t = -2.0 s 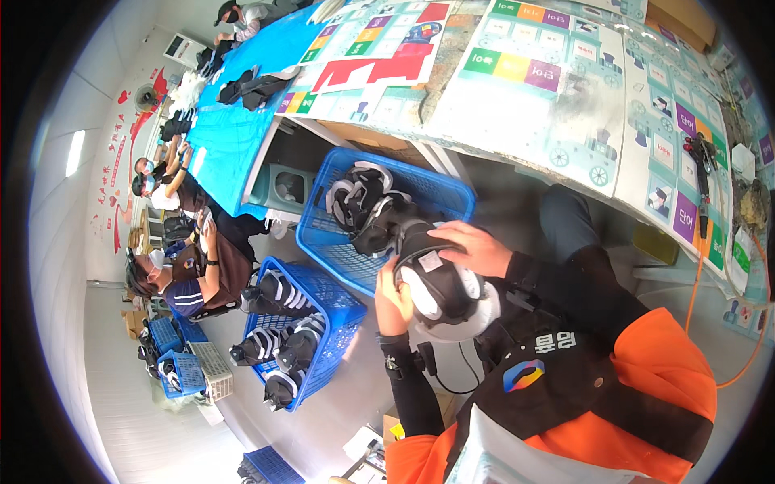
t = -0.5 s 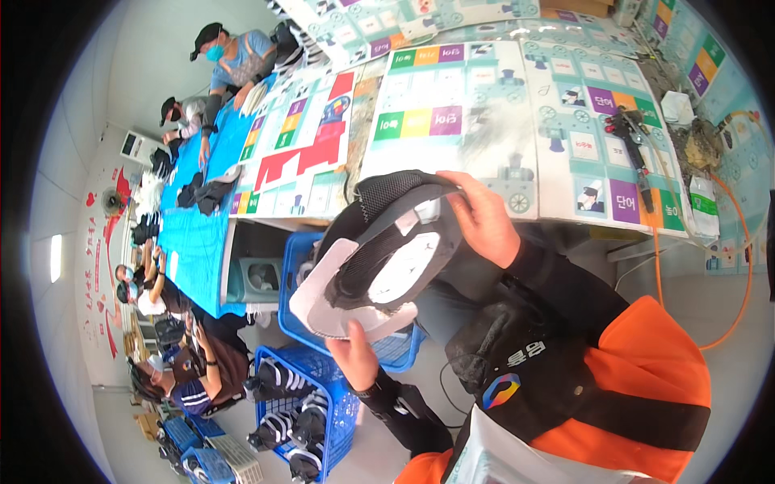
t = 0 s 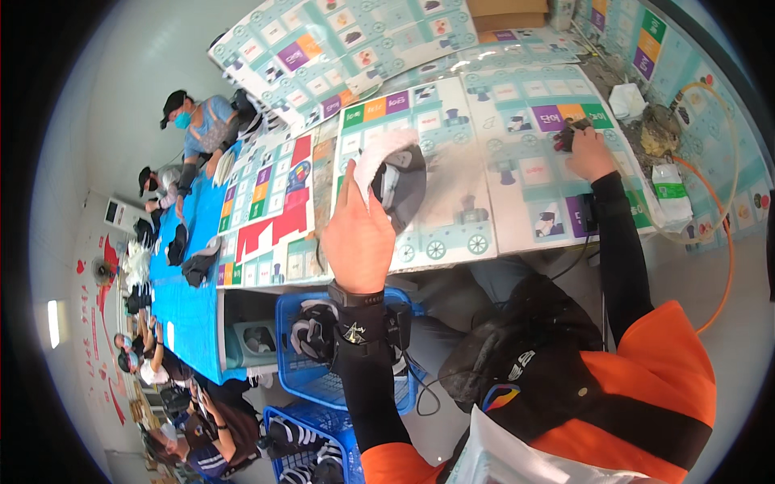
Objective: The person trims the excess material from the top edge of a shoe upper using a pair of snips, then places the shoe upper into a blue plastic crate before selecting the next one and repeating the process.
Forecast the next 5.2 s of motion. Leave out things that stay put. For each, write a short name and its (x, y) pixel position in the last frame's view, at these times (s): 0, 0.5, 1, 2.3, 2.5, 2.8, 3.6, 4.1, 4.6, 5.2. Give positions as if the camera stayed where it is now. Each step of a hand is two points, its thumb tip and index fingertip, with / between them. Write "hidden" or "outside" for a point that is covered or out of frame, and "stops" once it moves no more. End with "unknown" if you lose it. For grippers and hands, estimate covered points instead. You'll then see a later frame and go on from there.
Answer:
black shoe upper with white lining: (392, 181) (400, 175) (400, 175) (398, 185) (400, 182) (400, 182) (402, 185) (339, 227) (187, 331) (198, 267)
black shoe upper with white lining: hidden hidden hidden hidden hidden hidden hidden hidden (361, 360) (377, 349)
black and red hand tool with hoses: (574, 134) (527, 150) (449, 201) (441, 212) (448, 198) (450, 191) (459, 194) (463, 198) (558, 144) (558, 144)
left hand: (373, 196)/(352, 167) (390, 164)/(367, 167) (392, 165)/(369, 170) (385, 179)/(365, 177) (388, 174)/(366, 173) (387, 173)/(364, 172) (390, 180)/(371, 175) (312, 238)/(309, 235) (203, 378)/(206, 350) (370, 359)/(371, 365)
right hand: (570, 159)/(579, 139) (530, 172)/(522, 160) (463, 214)/(462, 206) (459, 227)/(453, 219) (459, 212)/(454, 209) (462, 204)/(458, 197) (469, 205)/(467, 200) (477, 221)/(467, 197) (523, 168)/(511, 144) (458, 272)/(441, 275)

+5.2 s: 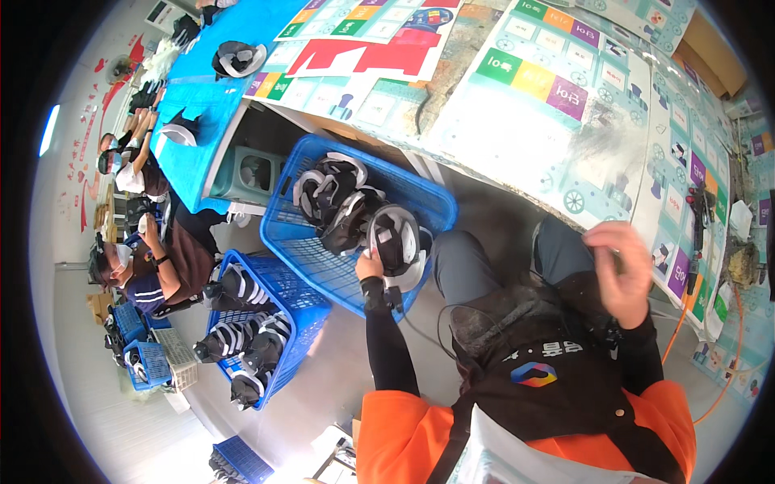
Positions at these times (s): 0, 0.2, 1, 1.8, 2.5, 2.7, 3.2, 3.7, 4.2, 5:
black shoe upper with white lining: (397, 244) (390, 246) (475, 315) (543, 308) (709, 169) (690, 151) (663, 143) (643, 139) (621, 130) (594, 116)
black and red hand tool with hoses: (700, 206) (700, 206) (700, 206) (700, 206) (700, 198) (703, 197) (633, 185) (614, 174) (612, 165) (615, 173)
left hand: (377, 247)/(372, 253) (364, 261)/(360, 257) (427, 311)/(426, 306) (425, 328)/(395, 283) (606, 106)/(608, 68) (621, 107)/(623, 76) (618, 110)/(617, 80) (616, 116)/(617, 86) (612, 117)/(614, 90) (610, 118)/(606, 83)
right hand: (603, 247)/(594, 240) (517, 266)/(509, 245) (482, 290)/(476, 277) (529, 250)/(522, 223) (690, 207)/(704, 200) (693, 207)/(699, 204) (625, 208)/(616, 191) (610, 189)/(608, 184) (611, 182)/(604, 178) (608, 192)/(605, 186)

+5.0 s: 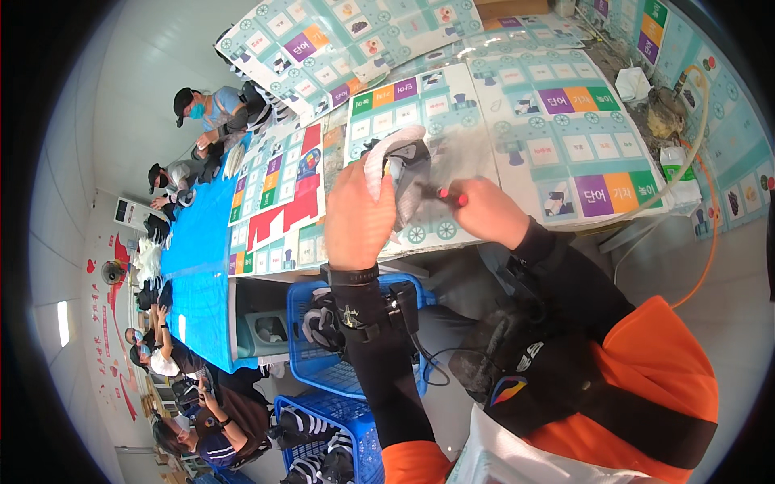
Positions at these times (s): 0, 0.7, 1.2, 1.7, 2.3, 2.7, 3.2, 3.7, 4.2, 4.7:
black shoe upper with white lining: (401, 173) (401, 176) (385, 189) (353, 339) (190, 308) (190, 308) (190, 308) (190, 308) (190, 308) hidden
black shoe upper with white lining: hidden hidden hidden hidden (411, 334) (409, 338) (364, 334) (424, 350) (450, 348) (449, 344)
black and red hand tool with hoses: (443, 194) (454, 179) (448, 195) (569, 121) stops
left hand: (385, 178)/(372, 158) (388, 180)/(375, 157) (361, 191)/(349, 180) (317, 388)/(318, 373) (383, 335)/(373, 336) (400, 352)/(392, 353) (330, 339)/(322, 339) (401, 371)/(375, 357) (407, 353)/(405, 347) (404, 344)/(413, 343)
right hand: (455, 208)/(453, 205) (470, 190)/(468, 189) (464, 215)/(459, 206) (541, 154)/(535, 129) (509, 205)/(500, 199) (514, 212)/(501, 208) (413, 343)/(376, 335) (414, 329)/(403, 316) (429, 318)/(429, 315) (422, 307)/(425, 308)

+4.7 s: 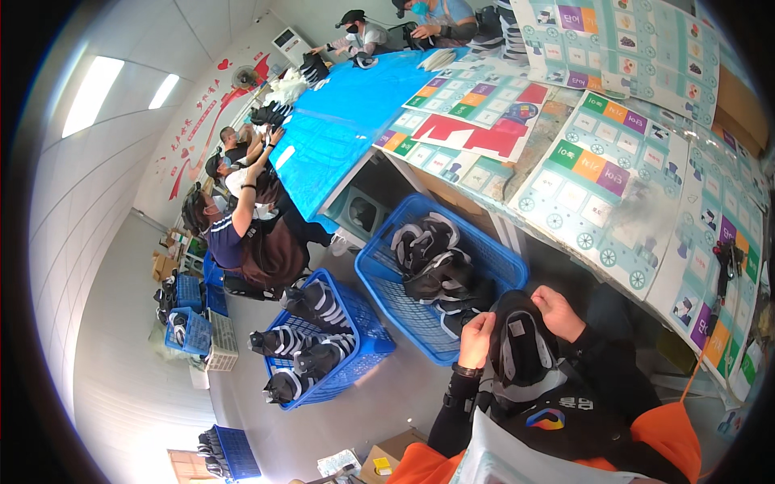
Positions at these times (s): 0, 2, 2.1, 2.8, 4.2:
black shoe upper with white lining: (521, 345) (597, 175) (592, 173) (614, 181) (608, 184)
black and red hand tool with hoses: (727, 259) (724, 252) (722, 245) (659, 224) (641, 223)
left hand: (492, 315)/(498, 320) (598, 161)/(592, 155) (597, 160)/(588, 154) (650, 168)/(634, 158) (637, 170)/(621, 160)
right hand: (534, 298)/(535, 301) (719, 271)/(723, 265) (716, 267)/(720, 264) (647, 246)/(646, 245) (637, 245)/(636, 243)

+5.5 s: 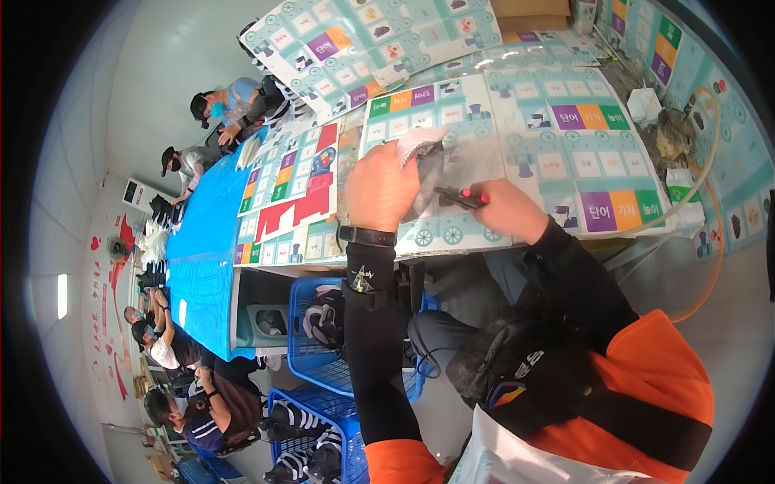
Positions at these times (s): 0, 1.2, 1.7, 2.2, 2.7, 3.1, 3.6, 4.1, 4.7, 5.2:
black shoe upper with white lining: (423, 169) (204, 250) stops
black shoe upper with white lining: hidden (356, 339) (353, 341) (346, 329) (404, 349) (434, 352) (443, 349) (423, 316) (414, 176) (452, 155)
black and red hand tool with hoses: (463, 197) (597, 144) (597, 144) (597, 144) (597, 144) (597, 144) (597, 144) (597, 144) (597, 137) (559, 145)
left hand: (414, 152)/(400, 153) (388, 362)/(381, 364) (373, 347)/(363, 347) (351, 356)/(352, 351) (412, 388)/(397, 377) (424, 369)/(410, 357) (412, 358)/(421, 355) (395, 368)/(370, 349) (386, 188)/(378, 178) (449, 144)/(420, 152)
right hand: (482, 208)/(477, 199) (514, 217)/(508, 204) (525, 223)/(521, 207) (497, 258)/(488, 251) (405, 318)/(383, 311) (444, 332)/(426, 325) (438, 321)/(441, 321) (437, 280)/(417, 269) (593, 148)/(600, 136) (556, 164)/(556, 162)

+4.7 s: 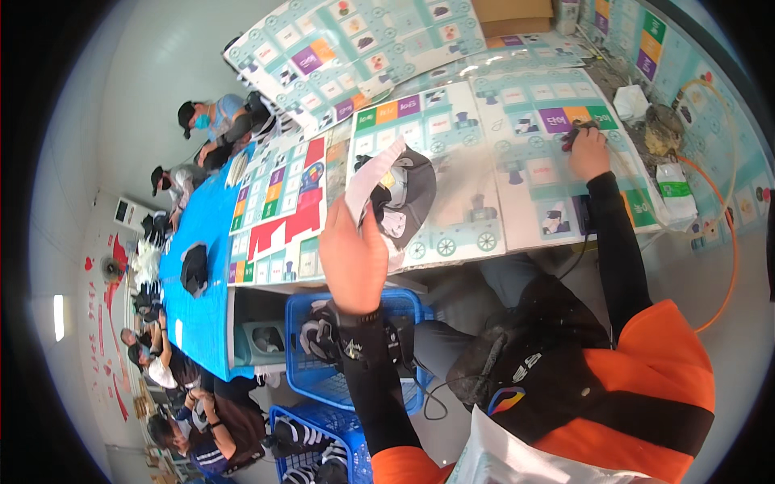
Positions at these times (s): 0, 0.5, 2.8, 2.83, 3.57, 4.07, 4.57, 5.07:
black shoe upper with white lining: (395, 194) (430, 170) (422, 184) (422, 184) (343, 306) (160, 283) (199, 301) (199, 301)
black shoe upper with white lining: hidden hidden hidden hidden hidden (339, 339) (367, 336) (362, 334)
black and red hand tool with hoses: (578, 136) (538, 149) (475, 189) (477, 184) (575, 132) (577, 139) stops
left hand: (368, 208)/(359, 198) (428, 158)/(399, 168) (420, 175)/(400, 168) (420, 175)/(399, 169) (321, 343)/(327, 337) (168, 319)/(171, 313) (391, 336)/(391, 344) (376, 330)/(380, 334)
right hand: (574, 147)/(580, 134) (538, 167)/(538, 165) (491, 198)/(485, 192) (492, 197)/(486, 190) (581, 148)/(579, 127) (493, 216)/(481, 203) (498, 233)/(492, 217) (492, 243)/(489, 223)

